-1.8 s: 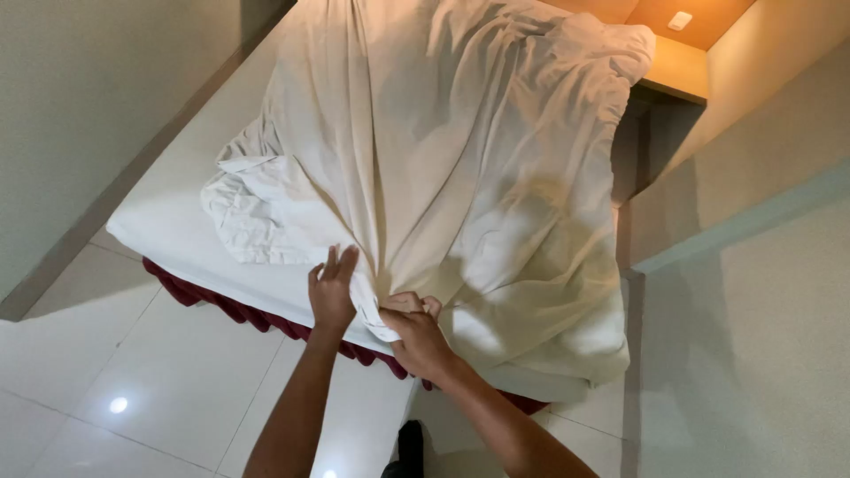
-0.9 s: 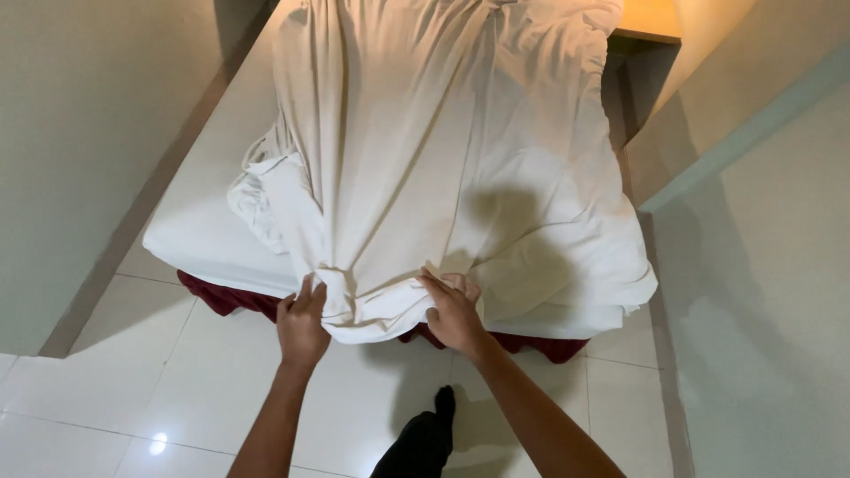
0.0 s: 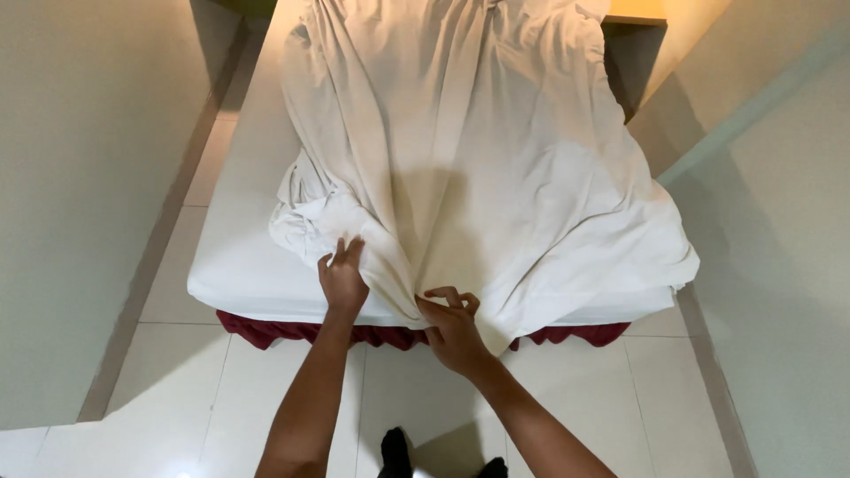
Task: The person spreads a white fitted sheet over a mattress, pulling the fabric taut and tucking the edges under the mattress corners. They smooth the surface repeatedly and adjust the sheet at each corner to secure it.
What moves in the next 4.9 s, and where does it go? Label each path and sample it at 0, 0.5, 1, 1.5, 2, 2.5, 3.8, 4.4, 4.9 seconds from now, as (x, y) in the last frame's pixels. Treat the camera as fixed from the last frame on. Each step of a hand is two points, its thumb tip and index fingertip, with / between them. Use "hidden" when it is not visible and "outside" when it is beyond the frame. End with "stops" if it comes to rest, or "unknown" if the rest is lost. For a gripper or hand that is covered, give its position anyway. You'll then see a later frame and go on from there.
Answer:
white bed sheet: (471, 166) (474, 162) (461, 161) (486, 174) (501, 189) (493, 181) (500, 205) (514, 212) (515, 234)
left hand: (349, 273)/(361, 244) (341, 273)/(352, 251) (357, 269)/(360, 243) (320, 221)/(308, 216) (329, 244)/(337, 222) (361, 255)/(370, 236) (325, 242)/(328, 221) (386, 264)/(377, 242) (348, 273)/(337, 257)
right hand: (431, 325)/(415, 298) (415, 321)/(415, 261) (396, 297)/(381, 271) (418, 311)/(397, 294) (411, 293)/(414, 242) (361, 276)/(362, 220) (416, 269)/(419, 235) (413, 265)/(398, 236) (435, 281)/(421, 255)

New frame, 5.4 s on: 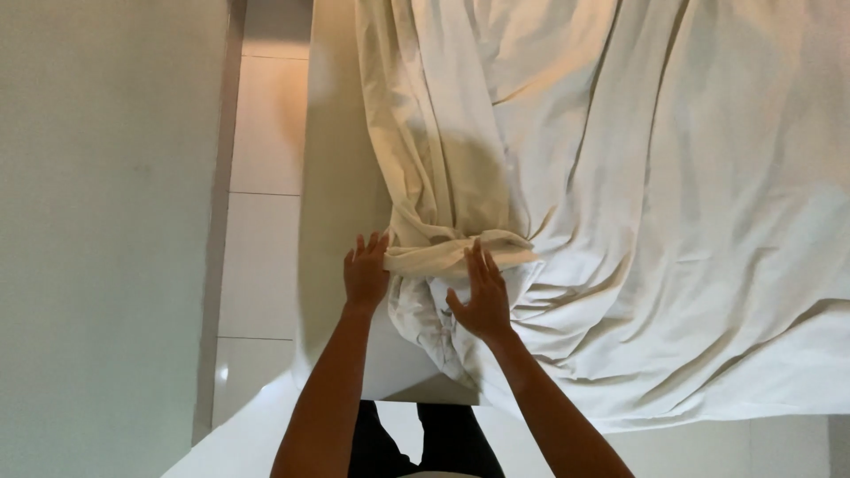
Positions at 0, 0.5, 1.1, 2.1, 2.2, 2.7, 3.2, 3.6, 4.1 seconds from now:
white bed sheet: (591, 206) (564, 222) (563, 211) (639, 188) (643, 165) (573, 86) (535, 28) (540, 48) outside
left hand: (385, 261)/(385, 233) (381, 273)/(385, 241) (370, 264)/(375, 238) (417, 302)/(412, 280) (424, 300)/(415, 272) (344, 244)/(336, 204) (311, 190)/(311, 145) (279, 155)/(287, 113) (256, 139)/(253, 111)
right hand: (451, 292)/(469, 247) (395, 332)/(437, 299) (430, 315)/(446, 283) (506, 278)/(503, 239) (503, 283)/(497, 242) (388, 248)/(411, 213) (349, 168)/(400, 154) (397, 176)/(418, 151) (345, 119)/(347, 94)

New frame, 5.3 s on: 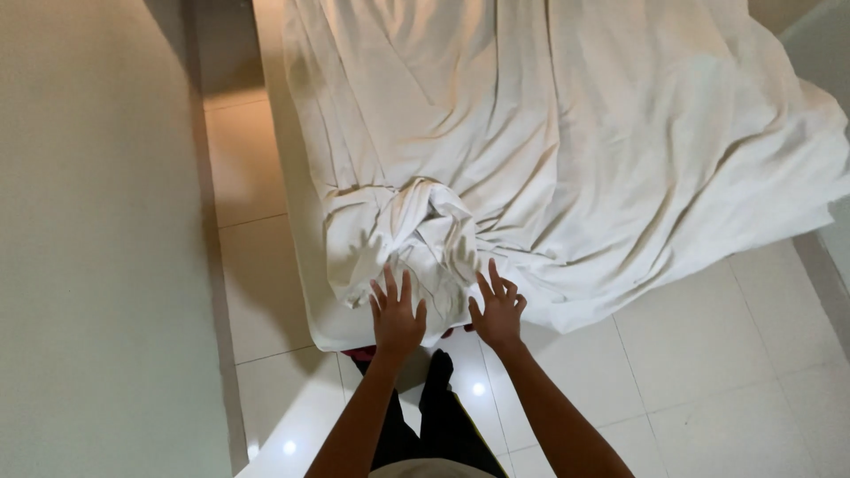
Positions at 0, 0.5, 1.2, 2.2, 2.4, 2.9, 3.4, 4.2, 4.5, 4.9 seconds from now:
white bed sheet: (531, 153) (531, 153) (497, 247) (504, 239) (502, 220) (524, 197) (516, 175) stops
left hand: (424, 302)/(405, 272) (477, 333)/(469, 295) (495, 296)/(495, 281) (489, 306)/(498, 284) (480, 301)/(485, 275) (429, 264)/(433, 241) (420, 227)/(409, 212) (411, 240)/(378, 227) (501, 271)/(481, 234) (464, 226)/(466, 205)
right hand: (471, 304)/(479, 275) (542, 349)/(555, 317) (544, 360)/(556, 332) (538, 324)/(569, 287) (556, 292)/(577, 264) (548, 247)/(572, 210) (528, 263)/(537, 209) (545, 185)/(534, 144) (527, 245)/(513, 197) (542, 186)/(526, 161)

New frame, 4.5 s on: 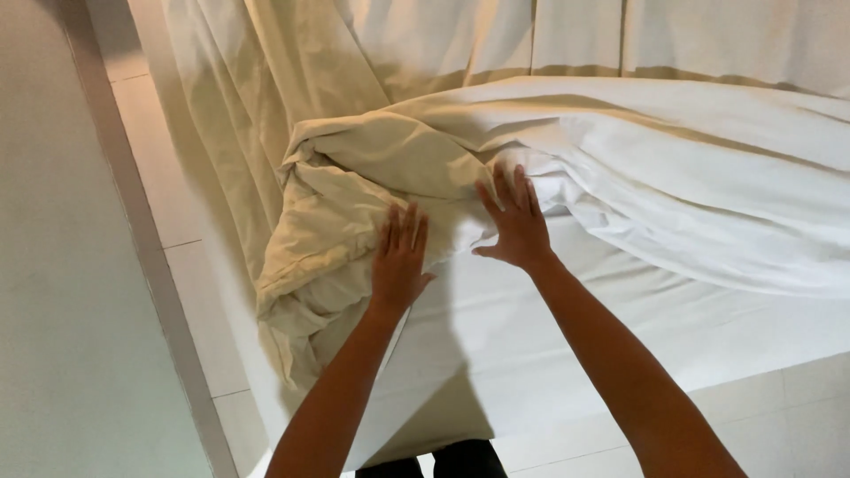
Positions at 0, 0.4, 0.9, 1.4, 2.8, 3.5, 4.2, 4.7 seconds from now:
white bed sheet: (491, 133) (498, 139) (494, 118) (468, 76) (451, 90) (466, 145) (507, 195) (532, 224)
left hand: (431, 266)/(423, 210) (400, 189)/(413, 162) (472, 211)/(478, 172) (457, 105)/(416, 50) (448, 91)/(426, 37) (445, 123)/(427, 72) (474, 326)/(486, 298) (482, 364)/(505, 342)
right hand: (477, 244)/(481, 177) (524, 177)/(515, 133) (520, 113)/(522, 65) (508, 55)/outside (495, 177)/(478, 145) (511, 221)/(497, 199) (578, 345)/(568, 327) (614, 376)/(605, 355)

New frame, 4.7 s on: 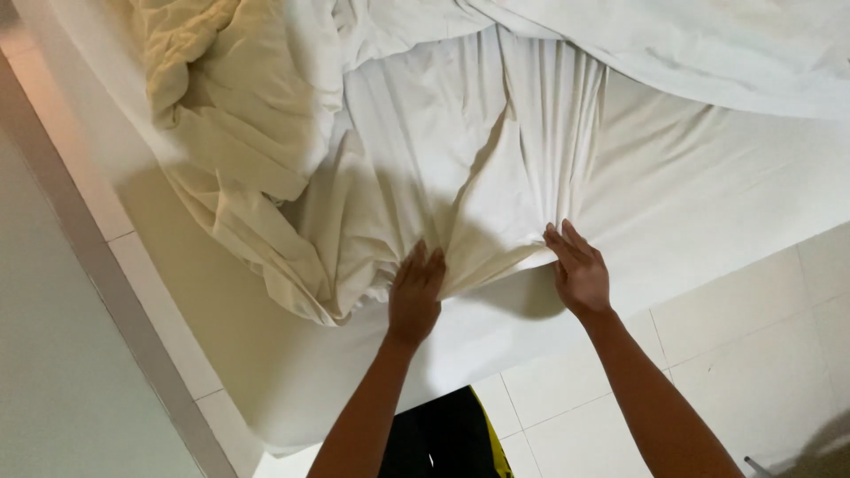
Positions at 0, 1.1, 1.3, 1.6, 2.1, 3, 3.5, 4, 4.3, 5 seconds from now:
white bed sheet: (432, 119) (452, 155) (437, 157) (410, 145) outside outside outside outside outside outside
left hand: (424, 284)/(439, 253) (318, 263)/(315, 258) (269, 312)/(273, 300) (260, 345)/(255, 323) (280, 356)/(253, 315) (494, 59)/outside outside outside outside outside
right hand: (559, 257)/(545, 238) (474, 276)/(458, 244) (442, 296)/(425, 274) (413, 300)/(403, 276) (451, 315)/(451, 274) (706, 98)/(725, 46) (744, 48)/outside outside outside outside

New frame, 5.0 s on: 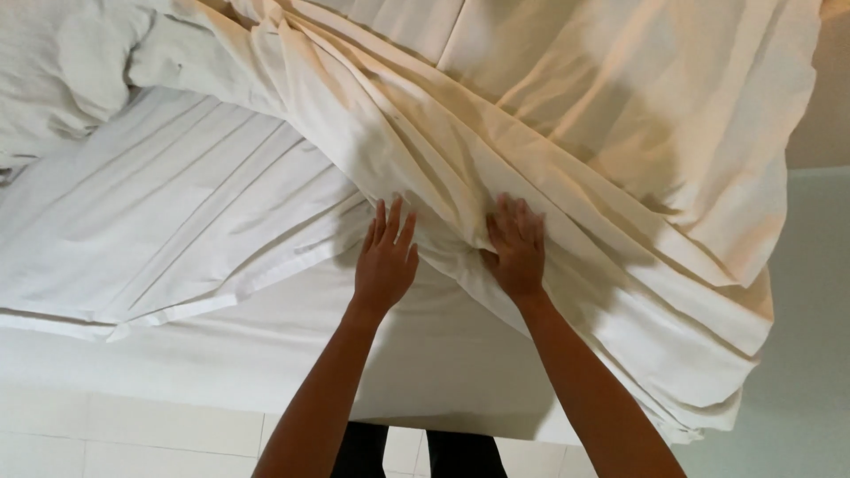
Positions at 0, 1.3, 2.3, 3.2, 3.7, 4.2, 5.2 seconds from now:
white bed sheet: (452, 153) (449, 105) (435, 147) (401, 214) (401, 248) (395, 252) (383, 267)
left hand: (413, 245)/(410, 209) (430, 117)/(454, 89) (414, 221)/(407, 191) (386, 371)/(394, 349) (370, 409)/(377, 382) (292, 356)/(284, 327) (305, 393)/(307, 383)
right hand: (483, 243)/(488, 218) (582, 193)/(602, 139) (464, 233)/(466, 197) (458, 365)/(442, 325) (442, 404)/(430, 366) (390, 381)/(381, 338) (412, 384)/(388, 358)

